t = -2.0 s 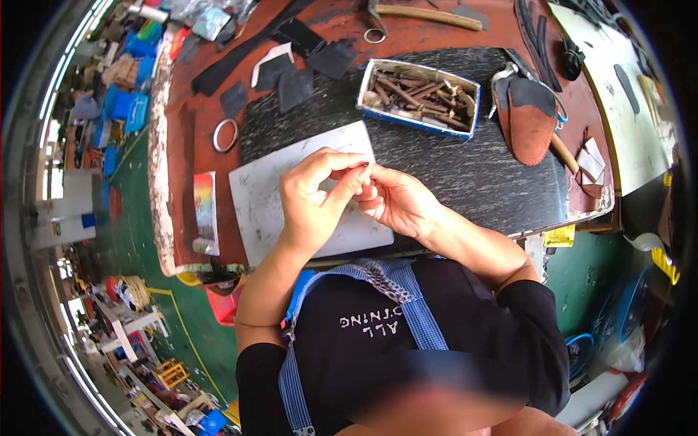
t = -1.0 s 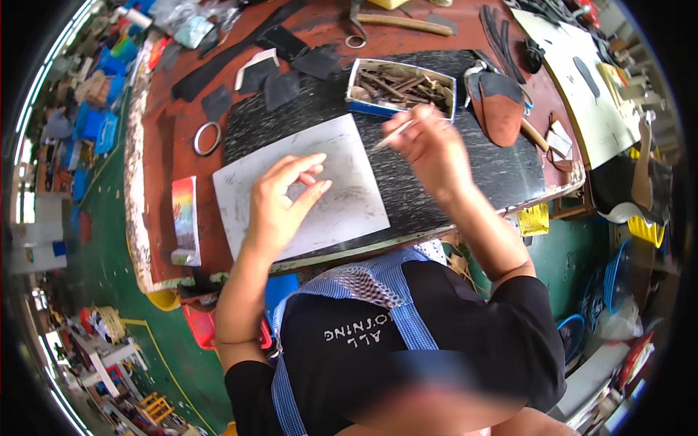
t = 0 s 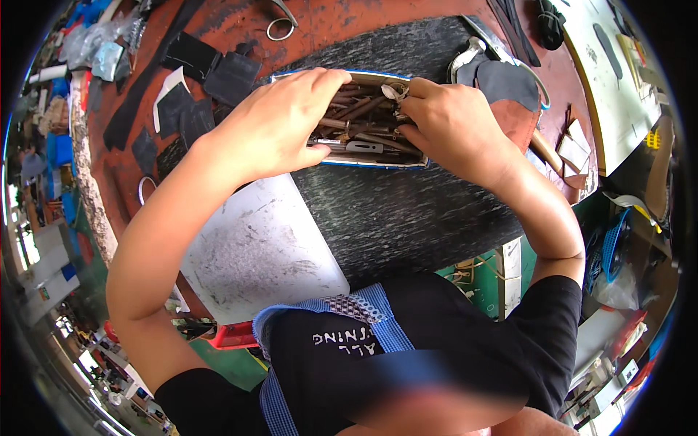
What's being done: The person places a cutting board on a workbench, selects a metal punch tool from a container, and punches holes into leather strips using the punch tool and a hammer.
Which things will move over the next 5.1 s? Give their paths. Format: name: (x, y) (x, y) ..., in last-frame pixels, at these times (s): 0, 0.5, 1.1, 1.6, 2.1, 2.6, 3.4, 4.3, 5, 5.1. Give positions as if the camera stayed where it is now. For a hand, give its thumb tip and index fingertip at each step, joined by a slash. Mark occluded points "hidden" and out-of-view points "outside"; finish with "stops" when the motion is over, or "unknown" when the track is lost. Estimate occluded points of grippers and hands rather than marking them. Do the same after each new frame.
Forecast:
blue and white cardboard box of tools: (351, 120) (350, 122) (351, 125) (349, 123) (349, 125) (349, 121) (353, 115) (354, 105) stops
slim silver metal punch: hidden hidden (425, 93) hidden hidden hidden hidden (377, 235) hidden hidden
dark pointed metal punch: hidden hidden hidden hidden hidden hidden hidden (335, 174) (297, 176) (298, 177)
white and grey marker pen: (354, 146) (354, 146) (364, 113) (358, 104) (362, 99) (367, 90) (363, 91) (359, 130) stops
left hand: (322, 140)/(346, 76) (333, 135)/(373, 84) (335, 105)/(394, 78) (338, 101)/(393, 72) (340, 101)/(393, 70) (341, 100)/(392, 64) (343, 100)/(395, 58) (297, 161)/(332, 143) (284, 173)/(301, 155) (285, 174)/(302, 156)
right hand: (409, 126)/(415, 116) (407, 107)/(417, 104) (415, 100)/(424, 99) (404, 140)/(408, 138) (404, 132)/(407, 126) (400, 128)/(408, 112) (402, 130)/(396, 131) (356, 149)/(332, 175) (324, 168)/(289, 185) (325, 171)/(290, 186)

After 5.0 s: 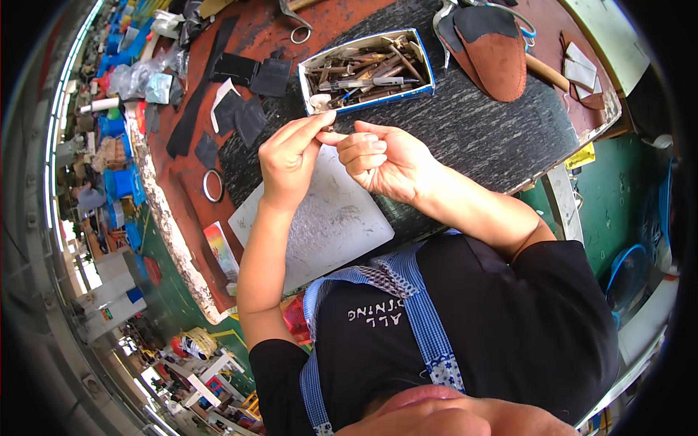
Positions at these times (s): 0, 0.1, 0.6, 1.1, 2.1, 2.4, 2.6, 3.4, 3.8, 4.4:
slim silver metal punch: hidden hidden hidden hidden (329, 182) (330, 183) (332, 183) (312, 190) (311, 185) (403, 74)
dark pointed metal punch: (329, 130) (330, 130) (330, 137) (327, 145) (311, 199) (312, 199) (312, 200) (282, 207) (279, 203) (323, 96)
right hand: (352, 124)/(321, 132) (354, 127)/(322, 133) (353, 133)/(322, 139) (349, 139)/(321, 147) (332, 155)/(327, 173) (328, 160)/(326, 178) (329, 158)/(327, 178) (329, 156)/(315, 179) (331, 153)/(314, 173) (421, 94)/(409, 69)

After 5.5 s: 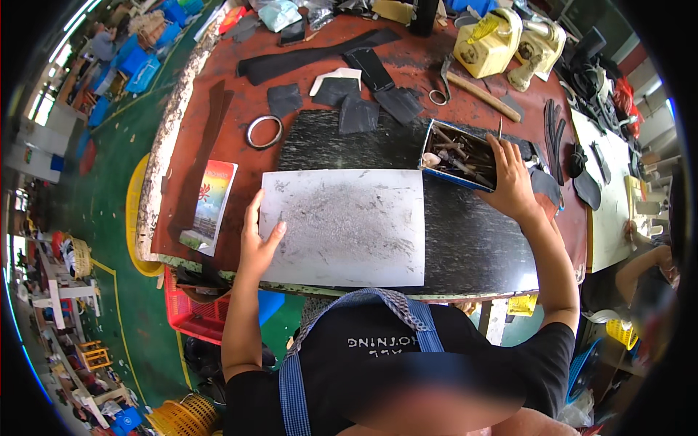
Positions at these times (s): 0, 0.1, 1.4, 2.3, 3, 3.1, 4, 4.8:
blue and white cardboard box of tools: (460, 156) (451, 138) (358, 22) stops
slim silver metal punch: (501, 130) (495, 108) (450, 107) (471, 224) (479, 231) (473, 230) (442, 200) (437, 194)
white cutting board: (342, 227) (341, 226) (385, 225) stops
left hand: (283, 223)/(261, 192) (285, 224)/(261, 191) (260, 233)/(249, 212) (191, 172)/(168, 156) (192, 181)/(187, 168) (187, 187)/(180, 173) (342, 79)/(329, 69) (349, 76)/(378, 68)
right hand: (482, 190)/(492, 132) (477, 171)/(483, 112) (416, 164)/(433, 124) (458, 240)/(466, 225) (465, 242)/(471, 229) (462, 242)/(467, 229) (436, 212)/(433, 203) (431, 214)/(428, 206)

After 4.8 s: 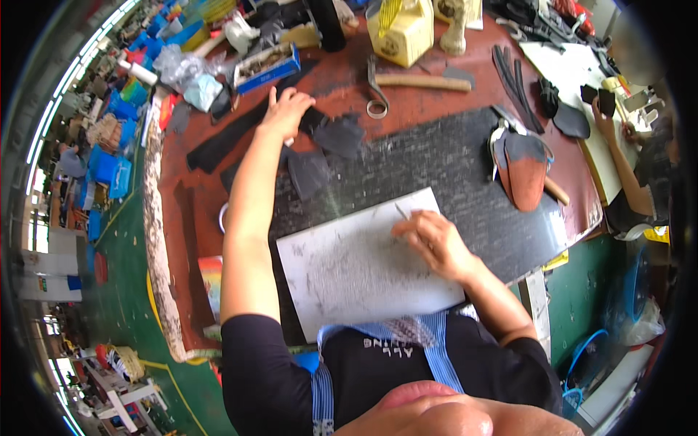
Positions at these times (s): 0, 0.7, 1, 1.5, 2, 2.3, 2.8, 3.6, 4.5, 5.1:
slim silver metal punch: (407, 219) (404, 218) (403, 220) (577, 177) (558, 154) hidden hidden (292, 294) (180, 260) (197, 258)
black rectangular leather piece: (309, 118) (381, 82) (427, 106) stops
stack of brown and black leather shoe tongues: (522, 169) (522, 169) (522, 169) (522, 169) (520, 168) (515, 163) (464, 145) stops
blue-handled scissors: (526, 132) (526, 132) (526, 132) (526, 132) (526, 132) (526, 132) (526, 132) (520, 139) (448, 82) (459, 91)
curved brown leather strip with black backing patch: (187, 234) (187, 234) (187, 234) (187, 234) (187, 234) (187, 234) (187, 234) (187, 234) (191, 262) (182, 248)
curved brown leather strip: hidden hidden hidden hidden hidden hidden hidden hidden (192, 247) (184, 230)
left hand: (287, 125)/(310, 104) (383, 82)/(381, 72) (373, 110)/(367, 90) (247, 245)/(242, 223) (291, 268)/(275, 246) (291, 268)/(280, 249) (294, 275)/(277, 255) (306, 294)/(311, 294) (194, 261)/(180, 263) (140, 234)/(148, 215)
right hand: (409, 241)/(402, 235) (405, 241)/(399, 233) (406, 240)/(399, 230) (542, 172)/(559, 163) (521, 167)/(541, 144) (527, 163)/(543, 133) (494, 137)/(514, 109) (530, 149)/(529, 130) (449, 90)/(445, 74) (280, 270)/(253, 183)

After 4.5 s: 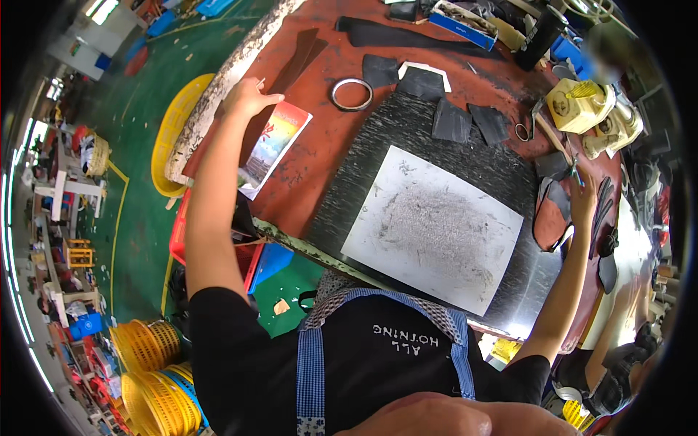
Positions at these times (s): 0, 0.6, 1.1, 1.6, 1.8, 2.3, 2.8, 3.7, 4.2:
slim silver metal punch: (262, 83) (303, 91) (368, 109) (372, 146) (374, 158) (347, 164) (337, 173) (393, 107) (304, 89)
blue-handled scissors: (575, 171) (580, 185) stops
curved brown leather strip with black backing patch: (273, 93) (318, 68) (429, 146) (444, 169) (444, 169) (437, 180) (445, 193) (439, 212) (439, 212)
curved brown leather strip: (286, 82) (336, 57) (436, 118) (456, 149) (456, 149) (456, 149) (456, 149) (464, 146) (457, 142)
left hand: (274, 95)/(257, 86) (291, 19)/(316, 15) (314, 68)/(322, 90) (356, 150)/(353, 132) (388, 179)/(388, 153) (365, 187)/(350, 180) (351, 190)/(348, 187) (395, 131)/(389, 110) (316, 109)/(314, 98)
right hand: (572, 176)/(578, 165) (421, 168)/(458, 90) (449, 169)/(445, 132) (502, 177)/(501, 152) (498, 193)/(497, 175) (502, 195)/(508, 185) (508, 210)/(507, 189) (522, 181)/(527, 172) (507, 176)/(505, 164)

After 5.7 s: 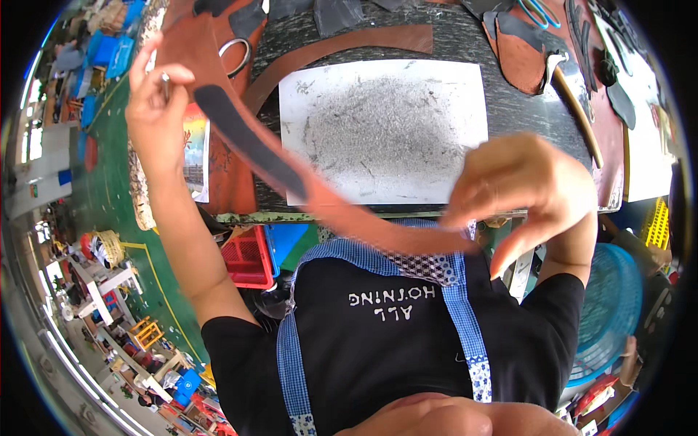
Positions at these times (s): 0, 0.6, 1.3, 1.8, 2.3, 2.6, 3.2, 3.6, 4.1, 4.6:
slim silver metal punch: (166, 85) (236, 71) (339, 68) (459, 82) (472, 86) (482, 92) (463, 82) (468, 95) (470, 91) (456, 87)
curved brown leather strip with black backing patch: (286, 174) (361, 81) (365, 95) (365, 95) (365, 95) (365, 95) (365, 95) (365, 95) (365, 95) hidden
wooden-handled hammer: (576, 109) (576, 109) (571, 98) (586, 101) (570, 124) (598, 124) (562, 123) (546, 132) (628, 139) (582, 125)
left hand: (192, 81)/(194, 68) (313, 152)/(303, 146) (335, 40)/(361, 59) (471, 86)/(469, 87) (478, 104)/(475, 99) (482, 109)/(477, 100) (468, 93)/(472, 94) (471, 108)/(467, 104) (472, 101)/(471, 98) (461, 99)/(465, 96)
right hand: (489, 253)/(459, 208) outside (579, 108)/(586, 92) (586, 116)/(594, 112) (567, 154)/(563, 158) (589, 156)/(576, 161) (560, 157)/(558, 162) (546, 160)/(557, 171) (605, 162)/(582, 168) (571, 151)/(567, 157)

